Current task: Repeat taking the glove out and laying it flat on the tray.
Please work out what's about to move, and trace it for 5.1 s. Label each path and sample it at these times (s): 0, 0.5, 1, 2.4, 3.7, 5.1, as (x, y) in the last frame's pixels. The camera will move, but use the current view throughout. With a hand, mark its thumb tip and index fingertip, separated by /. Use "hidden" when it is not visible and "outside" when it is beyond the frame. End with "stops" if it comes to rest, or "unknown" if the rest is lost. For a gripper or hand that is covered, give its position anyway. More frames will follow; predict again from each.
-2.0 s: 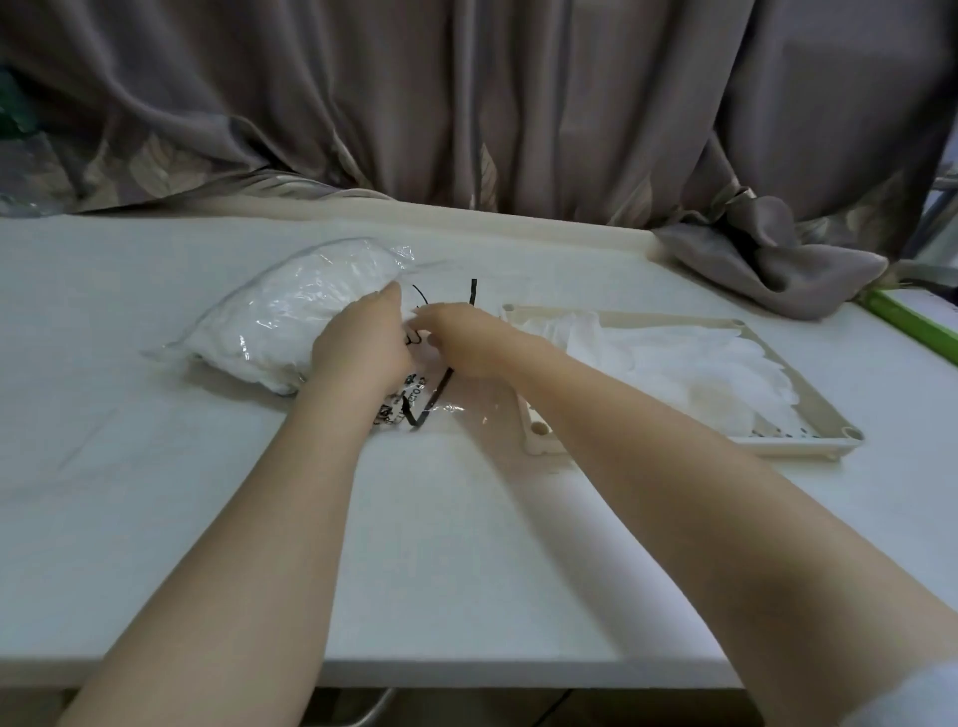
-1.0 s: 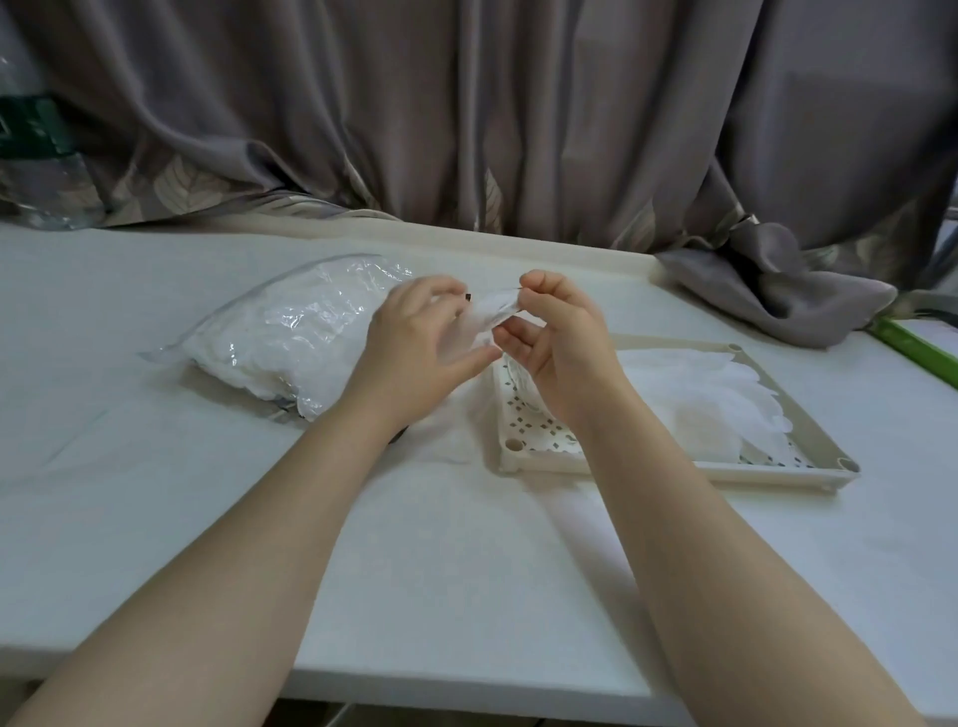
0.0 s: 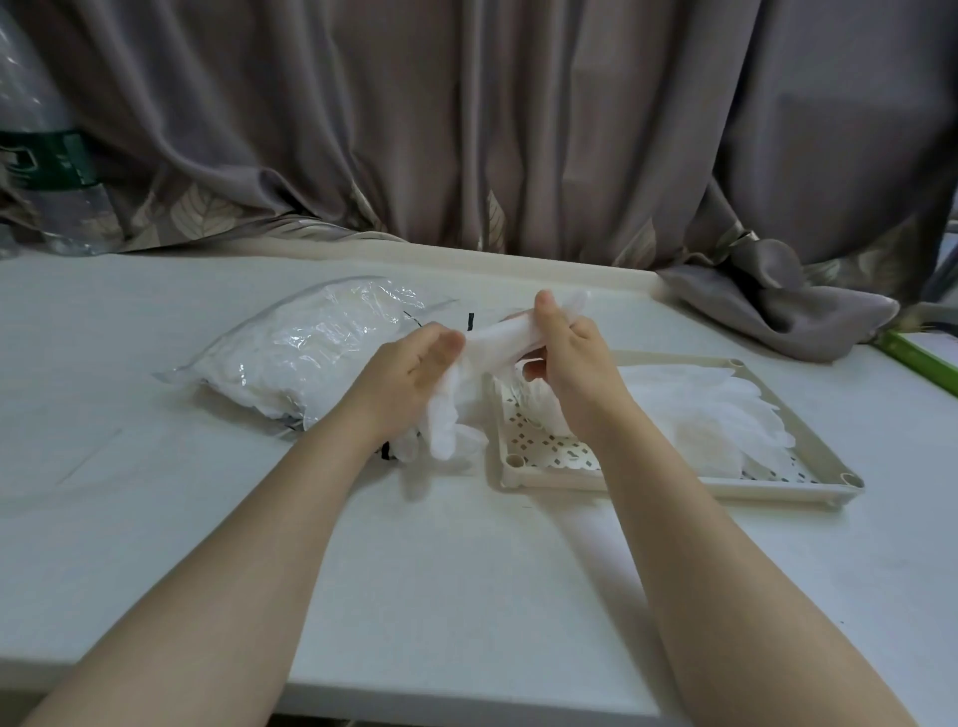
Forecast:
white disposable glove: (482, 352) (493, 331) (510, 302) (607, 260) (771, 480) (663, 401)
left hand: (464, 321)/(456, 361) (423, 316)/(427, 347) (417, 317)/(422, 350) (624, 288)/(597, 241) (704, 387)/(696, 390) (600, 346)/(602, 378)
right hand: (535, 292)/(498, 336) (571, 268)/(557, 263) (616, 258)/(601, 232) (627, 223)/(609, 230) (666, 399)/(693, 416) (703, 426)/(693, 424)

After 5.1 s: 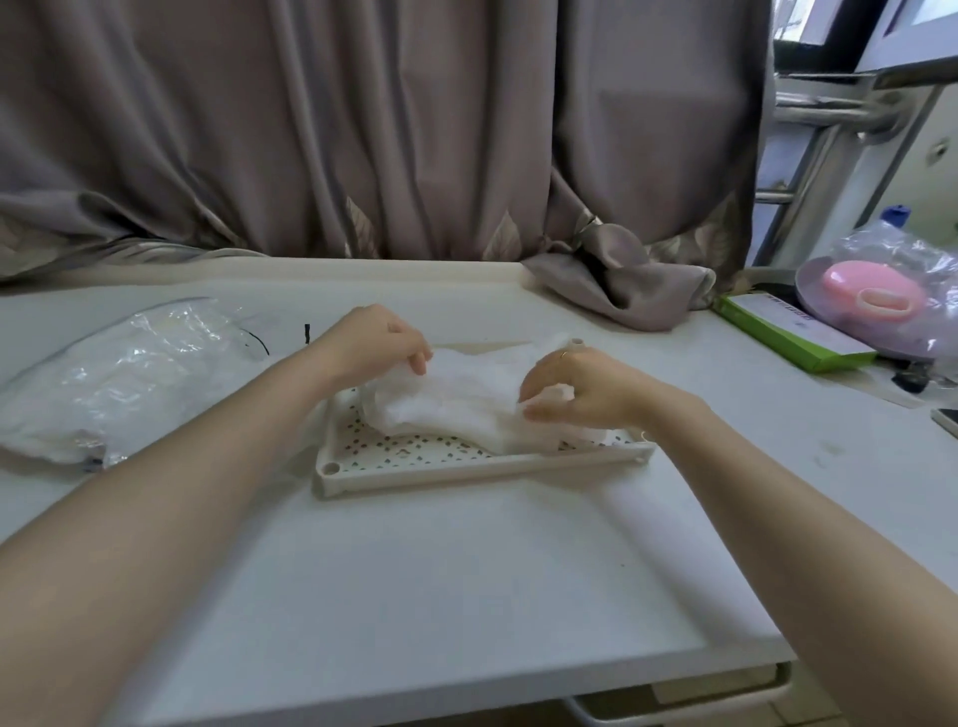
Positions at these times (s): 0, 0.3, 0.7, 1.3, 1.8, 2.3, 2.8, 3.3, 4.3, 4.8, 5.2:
white disposable glove: (479, 390) (483, 390) (476, 391) (508, 393) (508, 393) (508, 393) hidden hidden hidden hidden hidden
white disposable glove: hidden hidden hidden (270, 441) (259, 418) (292, 359) (362, 375) (463, 411) (478, 433) (525, 293) (488, 392)
left hand: (421, 345)/(426, 375) (428, 361)/(402, 390) (462, 425)/(418, 366) (257, 349)/(278, 353) (288, 428)/(277, 393) (235, 394)/(252, 401) (362, 412)/(370, 360) (434, 419)/(430, 379) (414, 303)/(431, 335) (445, 220)/(463, 257) (435, 367)/(461, 370)
right hand: (521, 407)/(519, 407) (532, 352)/(566, 370) (478, 450)/(527, 380) (346, 342)/(338, 328) (290, 409)/(295, 412) (385, 288)/(370, 310) (416, 266)/(388, 285) (479, 304)/(453, 323) (461, 395)/(466, 391) (572, 276)/(582, 280) (549, 397)/(541, 380)

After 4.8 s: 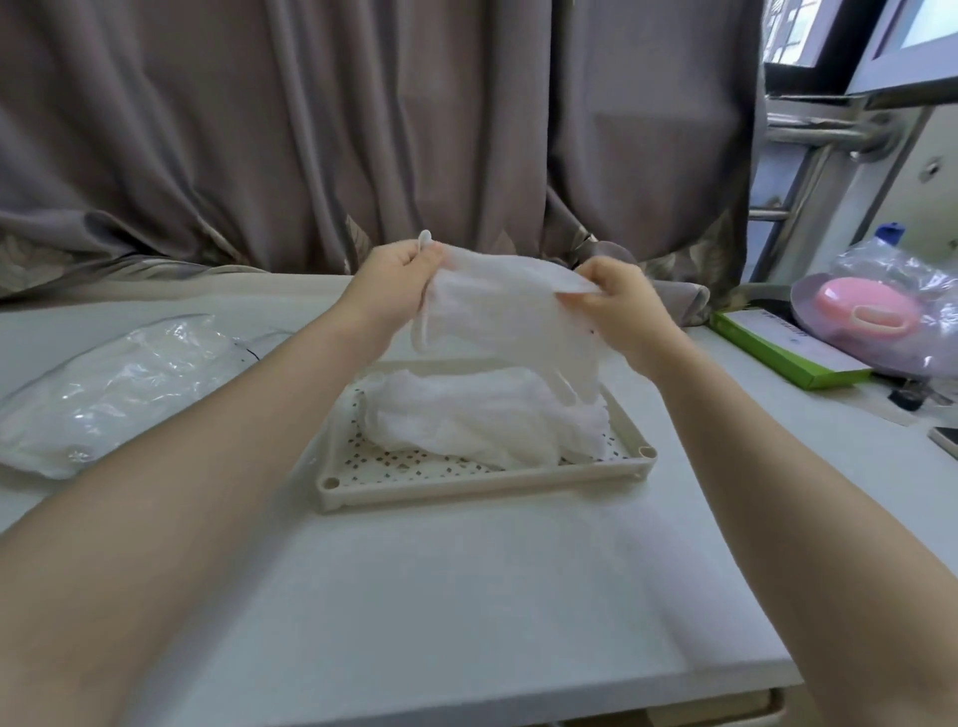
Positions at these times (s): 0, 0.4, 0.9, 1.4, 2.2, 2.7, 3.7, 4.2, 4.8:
white disposable glove: (512, 312) (478, 408) (471, 410) (463, 407) (425, 414) (425, 414) (425, 414) hidden hidden
white disposable glove: hidden hidden hidden hidden hidden (263, 387) (332, 387) (405, 416) (460, 406)
left hand: (436, 240)/(453, 276) (427, 383)/(452, 386) (476, 399)/(475, 366) (445, 419)/(422, 360) (204, 393)/(207, 303) (229, 404)/(249, 383) (281, 360)/(288, 340) (341, 401)/(334, 393) (422, 363)/(435, 364)
right hand: (561, 294)/(571, 298) (540, 413)/(533, 395) (469, 447)/(479, 372) (485, 432)/(523, 353) (228, 428)/(226, 422) (265, 370)/(253, 375) (394, 312)/(399, 325) (508, 338)/(503, 358) (480, 405)/(465, 403)

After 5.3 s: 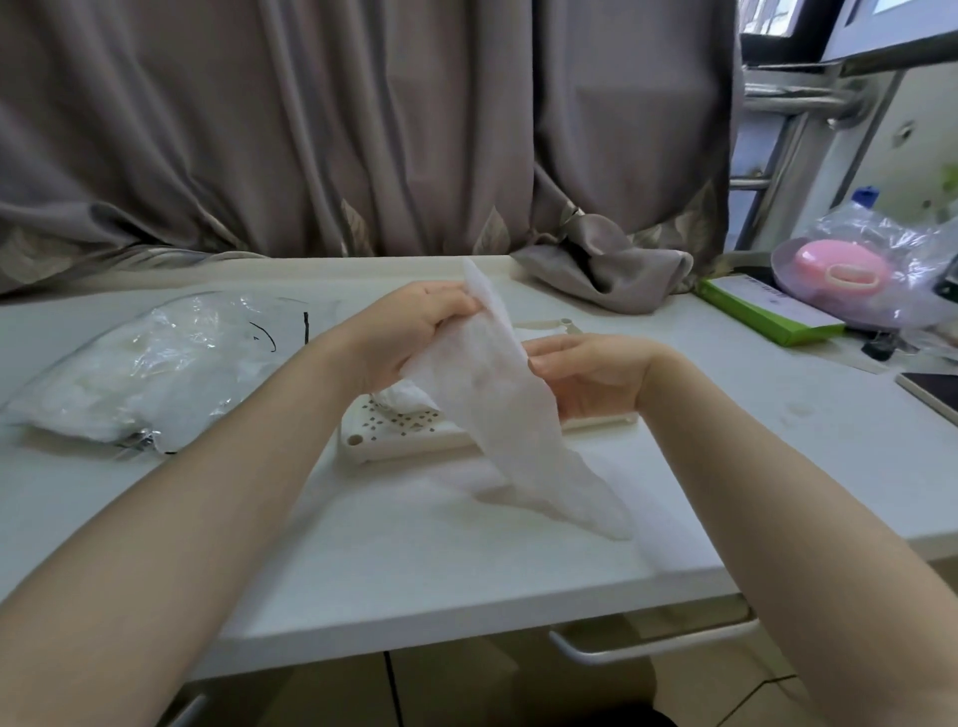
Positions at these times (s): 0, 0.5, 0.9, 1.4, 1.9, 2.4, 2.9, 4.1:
white disposable glove: (501, 405) (501, 378) (478, 358) (473, 369) (459, 371) stops
left hand: (477, 302)/(496, 319) (442, 287)/(469, 310) (411, 302)/(409, 336) (479, 379)/(455, 350) (436, 397)/(410, 336) (265, 404)/(270, 369) (251, 359)/(255, 296) (254, 394)/(247, 374)
right hand: (534, 371)/(484, 382) (572, 388)/(538, 387) (536, 341)/(547, 344) (470, 420)/(482, 354) (486, 415)/(507, 329) (277, 365)/(270, 372) (256, 405)/(257, 387) (269, 308)/(264, 316)

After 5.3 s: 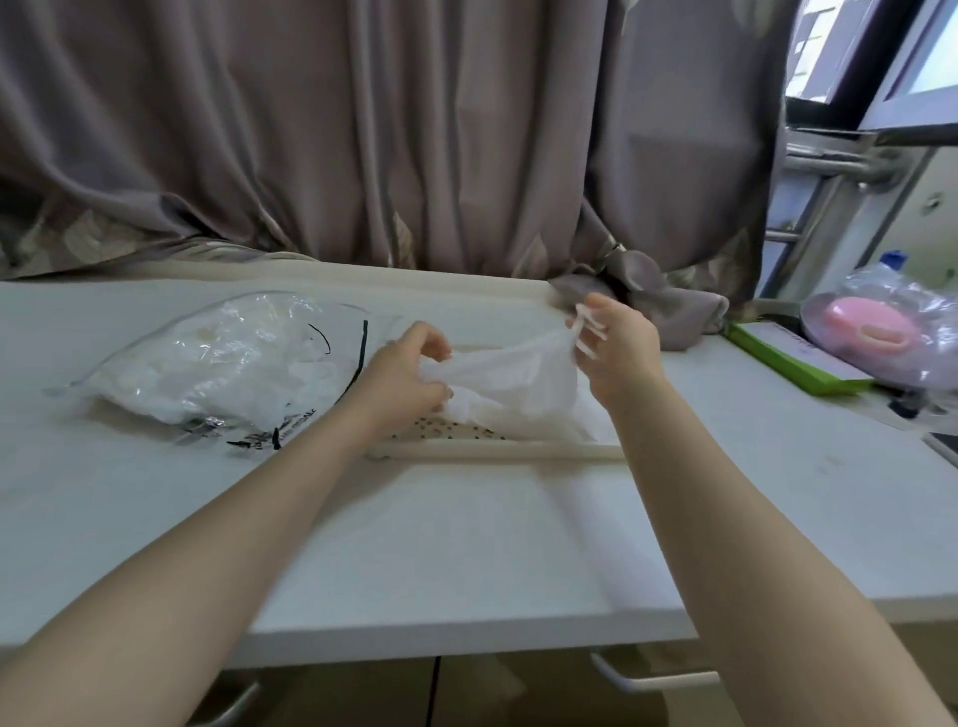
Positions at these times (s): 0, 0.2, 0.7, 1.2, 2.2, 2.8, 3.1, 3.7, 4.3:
white disposable glove: (516, 375) (531, 391) (523, 354) (556, 342) (523, 389) (511, 389) stops
left hand: (444, 385)/(452, 353) (469, 361)/(477, 353) (477, 278)/(488, 313) (485, 293)/(499, 302) (466, 358)/(446, 374) (497, 426)/(451, 357) (488, 380)/(454, 335) (251, 376)/(282, 339) (304, 397)/(294, 355)
right hand: (588, 315)/(579, 296) (571, 308)/(566, 306) (575, 357)/(559, 364) (603, 313)/(603, 322) (554, 358)/(571, 367) (520, 430)/(547, 361) (512, 396)/(553, 332) (335, 378)/(320, 379) (323, 347)/(330, 355)

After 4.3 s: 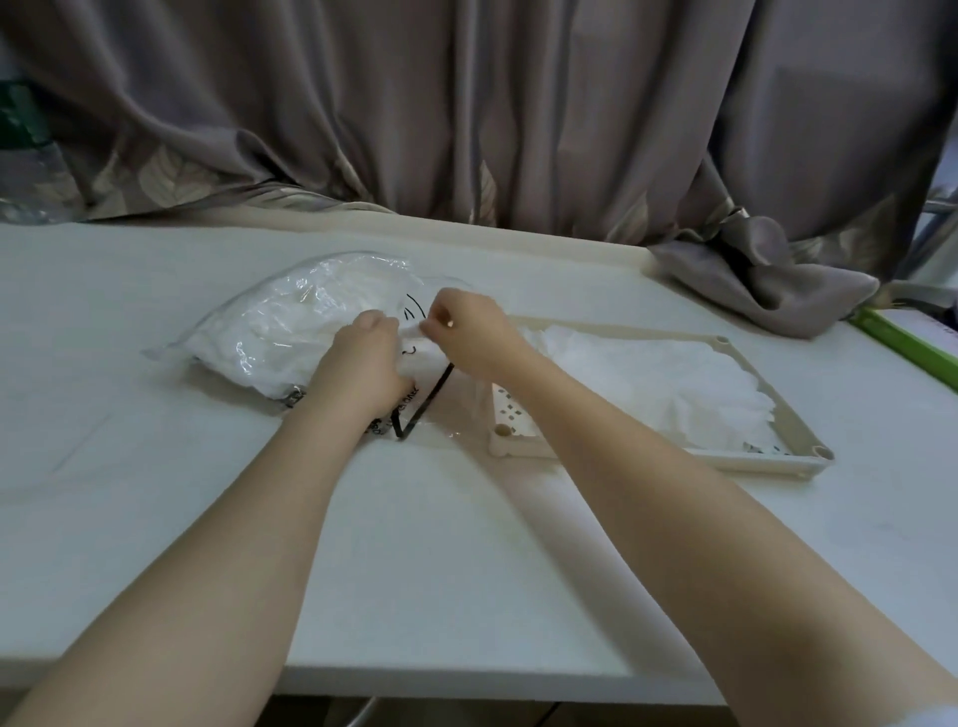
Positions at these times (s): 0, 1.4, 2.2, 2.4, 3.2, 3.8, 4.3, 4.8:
white disposable glove: (419, 333) (638, 416) (709, 391) (710, 376) (654, 387) (645, 383) stops
left hand: (403, 372)/(390, 323) (600, 355)/(575, 356) (649, 299)/(692, 276) (594, 319)/(667, 314) (626, 328)/(621, 309) (618, 402)/(571, 314) (362, 338)/(401, 296) (357, 337)/(367, 290)
right hand: (428, 318)/(434, 327) (699, 321)/(701, 337) (700, 381)/(679, 388) (749, 384)/(734, 392) (654, 355)/(662, 309) (645, 395)/(697, 318) (436, 350)/(433, 349) (377, 374)/(396, 371)

